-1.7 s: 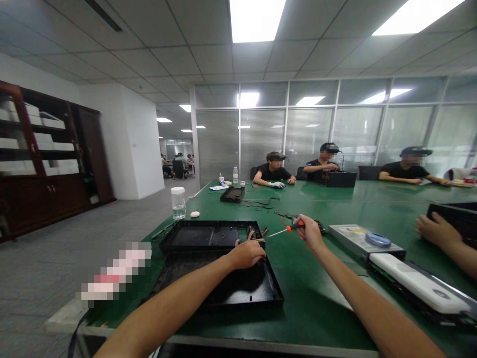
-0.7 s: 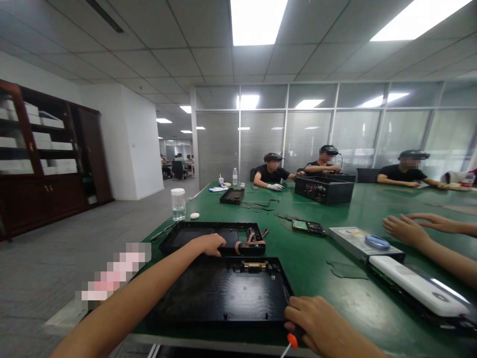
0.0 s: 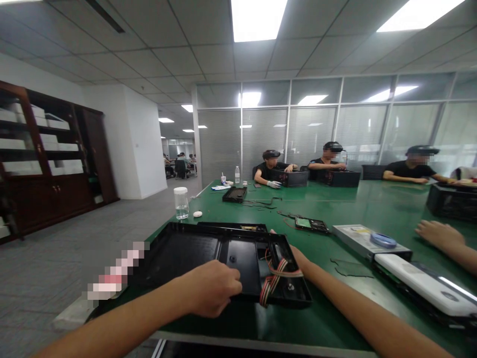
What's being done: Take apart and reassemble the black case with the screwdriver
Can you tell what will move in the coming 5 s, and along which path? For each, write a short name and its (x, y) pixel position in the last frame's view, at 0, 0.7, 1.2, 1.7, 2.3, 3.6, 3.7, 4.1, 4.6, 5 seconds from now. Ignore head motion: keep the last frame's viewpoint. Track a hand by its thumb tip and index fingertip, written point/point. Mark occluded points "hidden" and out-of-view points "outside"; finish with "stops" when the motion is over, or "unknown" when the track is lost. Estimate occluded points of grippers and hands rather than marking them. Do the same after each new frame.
orange and black screwdriver: (287, 283) (284, 246) (282, 243) (277, 245) (278, 244) (283, 240) (284, 240) (285, 239) (283, 231) (285, 241)
black case half with ribbon cables: (220, 264) (219, 277) (218, 277) (219, 277) (210, 281) stops
left hand: (228, 302)/(231, 301) (241, 275)/(231, 270) (231, 250)/(236, 243) (240, 250)/(242, 251) (261, 255)/(264, 258) (261, 257)/(265, 258) (261, 258)/(266, 259) (262, 257)/(264, 259) (259, 261)/(261, 260) (258, 261)/(262, 259)
right hand: (275, 250)/(271, 238) (280, 249)/(284, 254) (280, 246)/(288, 252) (275, 249)/(280, 257) (273, 247)/(277, 253) (278, 243)/(284, 253) (278, 242)/(285, 252) (279, 242)/(285, 251) (286, 243)/(286, 238) (294, 227)/(293, 235)

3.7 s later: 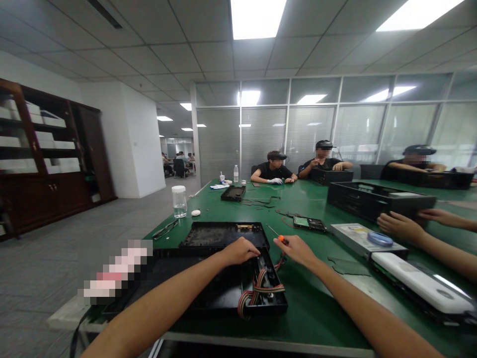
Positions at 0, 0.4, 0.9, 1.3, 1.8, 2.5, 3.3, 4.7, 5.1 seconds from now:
orange and black screwdriver: (281, 239) (282, 238) (280, 230) (282, 240) (277, 245) (261, 241) (259, 240) (262, 239) (264, 239)
right hand: (275, 241)/(282, 250) (276, 240)/(282, 250) (283, 242)/(283, 236) (291, 226)/(290, 233) (285, 234)/(285, 240) (261, 225)/(265, 227) (256, 221)/(261, 223) (255, 223)/(265, 225) (261, 224)/(273, 228)

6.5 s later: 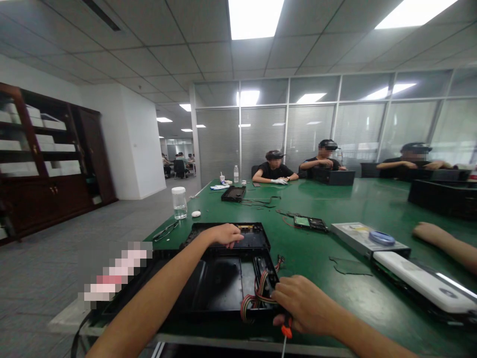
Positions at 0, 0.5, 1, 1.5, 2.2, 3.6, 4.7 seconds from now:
orange and black screwdriver: (286, 332) (312, 339) (299, 271) (293, 239) (281, 243) (281, 229) (283, 240)
black case half with ribbon cables: (206, 283) (218, 290) (217, 230) (213, 236) stops
black case half with small gold board: (227, 236) (226, 235) (225, 251) (219, 273) (222, 276) stops
left hand: (244, 239)/(237, 246) (229, 249)/(229, 245) (228, 275)/(228, 267) (232, 292)/(222, 280) (245, 257)/(249, 247) (267, 258)/(269, 260) (266, 256)/(271, 252)
right hand: (278, 320)/(278, 307) (298, 323)/(296, 319) (268, 251)/(261, 243) (289, 240)/(292, 244) (274, 244)/(281, 253) (284, 236)/(284, 231) (290, 226)/(291, 231)

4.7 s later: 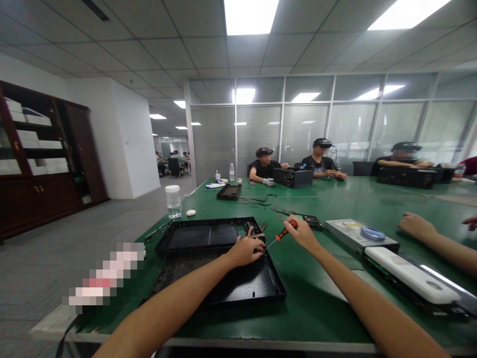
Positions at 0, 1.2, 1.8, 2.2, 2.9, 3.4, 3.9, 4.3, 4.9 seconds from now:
orange and black screwdriver: (278, 238) (266, 235) (270, 239) (290, 217) (278, 301) (283, 321) (291, 257) (294, 230) (279, 242)
black case half with ribbon cables: (209, 235) (209, 235) (209, 235) (209, 235) (209, 235) (206, 235) (205, 259) (209, 274) (211, 278)
black case half with small gold board: (216, 276) (216, 276) (216, 276) (216, 276) (210, 281) (215, 286) (216, 258) (217, 236) (217, 236)
left hand: (262, 254)/(266, 251) (260, 255)/(264, 252) (259, 256)/(263, 253) (261, 252)/(263, 255) (246, 246)/(247, 230) (222, 248)/(225, 243) (221, 293)/(223, 285) (222, 314)/(223, 302) (221, 254)/(223, 247)
right hand: (285, 224)/(286, 229) (264, 219)/(270, 222) (272, 222)/(276, 230) (305, 222)/(306, 228) (280, 294)/(275, 291) (295, 317)/(288, 318) unknown

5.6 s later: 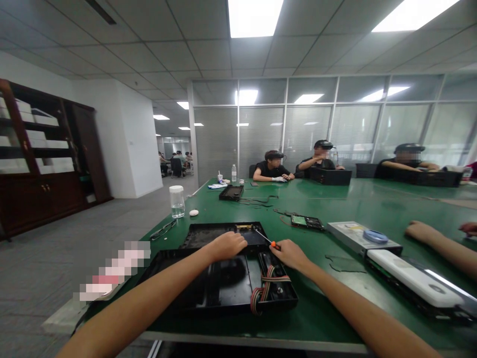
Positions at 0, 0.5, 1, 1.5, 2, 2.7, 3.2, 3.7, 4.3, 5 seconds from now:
orange and black screwdriver: (273, 245) (280, 235) (280, 233) (279, 226) (279, 238) (275, 242) (267, 241) (264, 240) (265, 242) (284, 218)
left hand: (242, 249)/(242, 250) (259, 253)/(262, 254) (259, 254)/(263, 256) (259, 255)/(263, 257) (259, 257)/(263, 255) (259, 257)/(263, 256) (258, 257)/(262, 256) (258, 257)/(261, 257) (257, 258)/(260, 258) (258, 255)/(261, 254)
right hand: (270, 247)/(277, 256) (274, 236)/(280, 248) (274, 235)/(281, 248) (284, 238)/(282, 231) (290, 224)/(289, 227) (283, 231)/(285, 233) (266, 224)/(279, 227) (259, 224)/(270, 226) (265, 225)/(276, 231) (287, 224)/(285, 228)

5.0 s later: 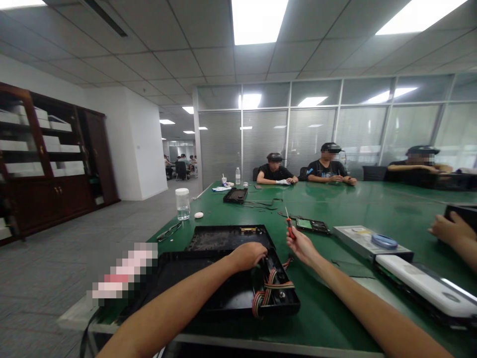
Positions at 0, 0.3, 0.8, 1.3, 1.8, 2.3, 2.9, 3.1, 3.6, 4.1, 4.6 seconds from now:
orange and black screwdriver: (289, 222) (306, 229) (290, 296) (306, 338) (286, 297) (286, 272) (285, 249) (281, 254) (285, 251) stops
black case half with ribbon cables: (215, 283) (215, 283) (216, 282) (221, 288) (218, 272) (224, 233) (221, 237) stops
black case half with small gold board: (230, 238) (230, 238) (230, 238) (232, 239) (232, 231) (228, 271) (222, 277) (222, 278) (220, 281) stops
left hand: (264, 258)/(266, 257) (258, 249)/(259, 251) (236, 264)/(233, 265) (238, 254)/(240, 246) (232, 244)/(238, 242) (222, 304)/(227, 305) (234, 254)/(236, 246) (231, 257)/(232, 251) (264, 267)/(264, 269) (270, 276)/(268, 274) (272, 279)/(265, 274)
right hand: (293, 228)/(291, 231) (295, 229)/(299, 234) (290, 291)/(290, 292) (302, 325)/(296, 323) (295, 298)/(285, 291) (281, 249)/(270, 240) (282, 250)/(280, 252) (277, 255)/(275, 257) (279, 250)/(275, 252) (280, 247)/(276, 248) (280, 250)/(276, 252)

